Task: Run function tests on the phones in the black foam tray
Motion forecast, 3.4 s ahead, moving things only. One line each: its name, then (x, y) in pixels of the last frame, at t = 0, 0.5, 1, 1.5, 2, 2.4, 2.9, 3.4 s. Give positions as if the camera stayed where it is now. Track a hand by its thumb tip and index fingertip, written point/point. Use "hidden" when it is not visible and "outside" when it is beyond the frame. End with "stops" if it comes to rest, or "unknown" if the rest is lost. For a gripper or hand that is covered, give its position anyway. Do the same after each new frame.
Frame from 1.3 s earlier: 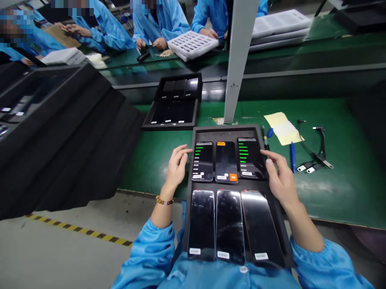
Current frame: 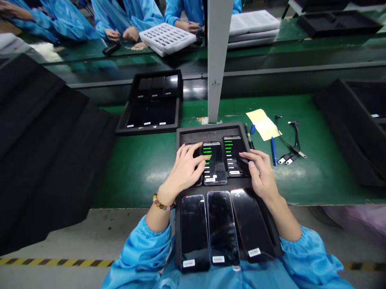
left hand: (203, 161)/(210, 159) (178, 158)/(186, 155) (201, 157)/(208, 154) (200, 162)/(208, 159) (169, 170)/(180, 166) (174, 170)/(184, 166) (172, 170)/(181, 163) (173, 165)/(182, 159)
right hand: (251, 164)/(242, 154) (247, 167)/(240, 157) (252, 172)/(243, 163) (251, 173)/(242, 165) (228, 175)/(218, 168) (246, 175)/(235, 167) (277, 165)/(270, 158) (275, 117)/(278, 120)

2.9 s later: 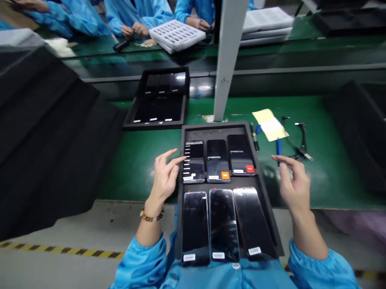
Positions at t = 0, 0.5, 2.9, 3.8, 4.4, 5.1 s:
short black USB adapter cable: (290, 142) (290, 144) (273, 183) stops
short black USB adapter cable: (303, 140) hidden (311, 149) (269, 204) (271, 201) (250, 203)
short black USB adapter cable: (305, 144) (305, 144) (305, 144) (305, 144) (305, 144) (319, 148)
left hand: (177, 165)/(186, 159) (178, 159)/(187, 155) (235, 135)/(230, 142) (225, 143)/(220, 143) (228, 142)/(221, 143) (193, 141)/(196, 142)
right hand: (283, 166)/(276, 158) (283, 117)/(286, 121) (309, 129)/(311, 132) (223, 191)/(223, 190) (221, 189)/(223, 188) (329, 116)/(322, 123)

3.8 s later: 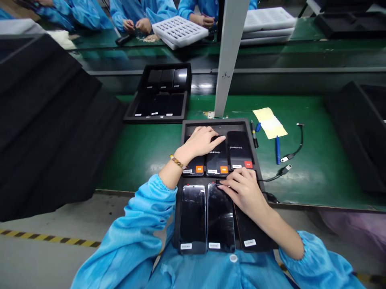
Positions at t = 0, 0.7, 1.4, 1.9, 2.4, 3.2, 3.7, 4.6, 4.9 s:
short black USB adapter cable: (265, 195) (265, 194) (233, 185) stops
short black USB adapter cable: (300, 146) (300, 146) (316, 145) (234, 188) (221, 186) (202, 181) (208, 183) stops
left hand: (225, 138)/(220, 138) (227, 138)/(220, 139) (192, 135)/(196, 137) (196, 136)/(200, 138) (197, 136)/(199, 133) (193, 134)/(198, 132) (182, 164)/(187, 157) (186, 166)/(191, 162) (192, 170)/(198, 165)
right hand: (221, 184)/(221, 184) (219, 183)/(221, 182) (327, 114)/(320, 122) (215, 188)/(219, 190) (195, 184)/(202, 185) (198, 180)/(202, 177) (257, 179)/(249, 167) (256, 166)/(247, 155) (251, 175)/(240, 166)

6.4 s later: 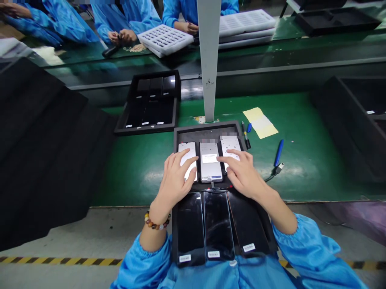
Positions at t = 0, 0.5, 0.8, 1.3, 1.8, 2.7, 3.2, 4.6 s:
short black USB adapter cable: (270, 177) (270, 177) (270, 177) (270, 177) (247, 180) (245, 182) (259, 180) (297, 157)
short black USB adapter cable: (228, 189) (228, 189) (228, 189) (228, 189) (228, 189) (223, 192) (229, 191) (307, 146)
left hand: (193, 168)/(197, 160) (185, 185)/(193, 179) (178, 173)/(185, 165) (181, 170)/(184, 160) (169, 173)/(171, 172) (211, 185)/(214, 187) (216, 187)/(212, 187) (185, 185)/(190, 187)
right hand: (231, 168)/(219, 161) (246, 164)/(234, 156) (247, 162)/(237, 153) (253, 166)/(245, 155) (239, 183)/(244, 181) (233, 177)/(238, 181) (235, 181)/(239, 186) (238, 169)/(232, 160)

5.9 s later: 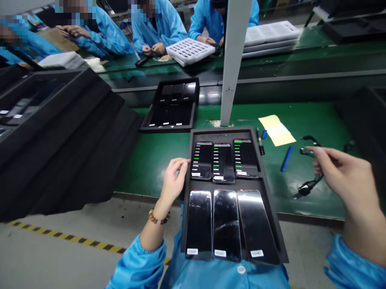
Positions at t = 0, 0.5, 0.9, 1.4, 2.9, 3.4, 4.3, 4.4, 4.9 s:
black foam tray: (226, 186) (226, 186) (226, 186) (226, 186) (226, 186) (226, 186) (224, 178) stops
black smartphone: (202, 161) (202, 161) (202, 161) (202, 161) (204, 151) (206, 149) stops
black smartphone: (246, 158) (246, 158) (246, 158) (246, 158) (244, 155) (245, 146) stops
short black USB adapter cable: (316, 159) (328, 168) stops
left hand: (187, 163)/(190, 162) (188, 155)/(194, 153) (189, 158)/(195, 156) (192, 159)/(197, 154) (198, 174)/(191, 157) (204, 198)/(205, 189) (196, 181)/(193, 167) (197, 176)/(194, 164) (210, 206)/(213, 188)
right hand: (312, 152)/(308, 154) (258, 174)/(247, 165) (238, 172)/(226, 163) (257, 175)/(252, 162) (246, 175)/(253, 148) (248, 199)/(245, 187) (263, 194)/(263, 178) (264, 190)/(263, 175) (246, 233)/(259, 207)

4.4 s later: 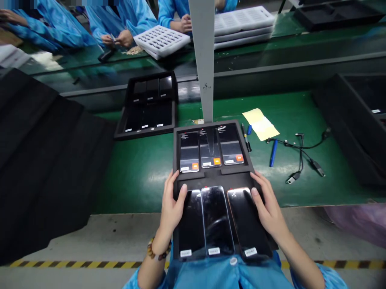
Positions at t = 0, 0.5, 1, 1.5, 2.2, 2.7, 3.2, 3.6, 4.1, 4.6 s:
left hand: (183, 186)/(179, 172) (200, 216)/(201, 196) (199, 219)/(199, 194) (201, 210)/(201, 188) (201, 211)/(199, 190) (200, 211)/(197, 191) (195, 212)/(191, 196) (189, 225)/(184, 200) (185, 210)/(179, 189) (181, 199)/(178, 185)
right hand: (253, 191)/(251, 175) (239, 239)/(250, 211) (238, 233)/(250, 210) (239, 229)/(250, 207) (208, 238)/(222, 211) (211, 230)/(222, 203) (208, 221)/(227, 196) (261, 236)/(256, 215) (233, 240)/(218, 228) (260, 211)/(256, 189)

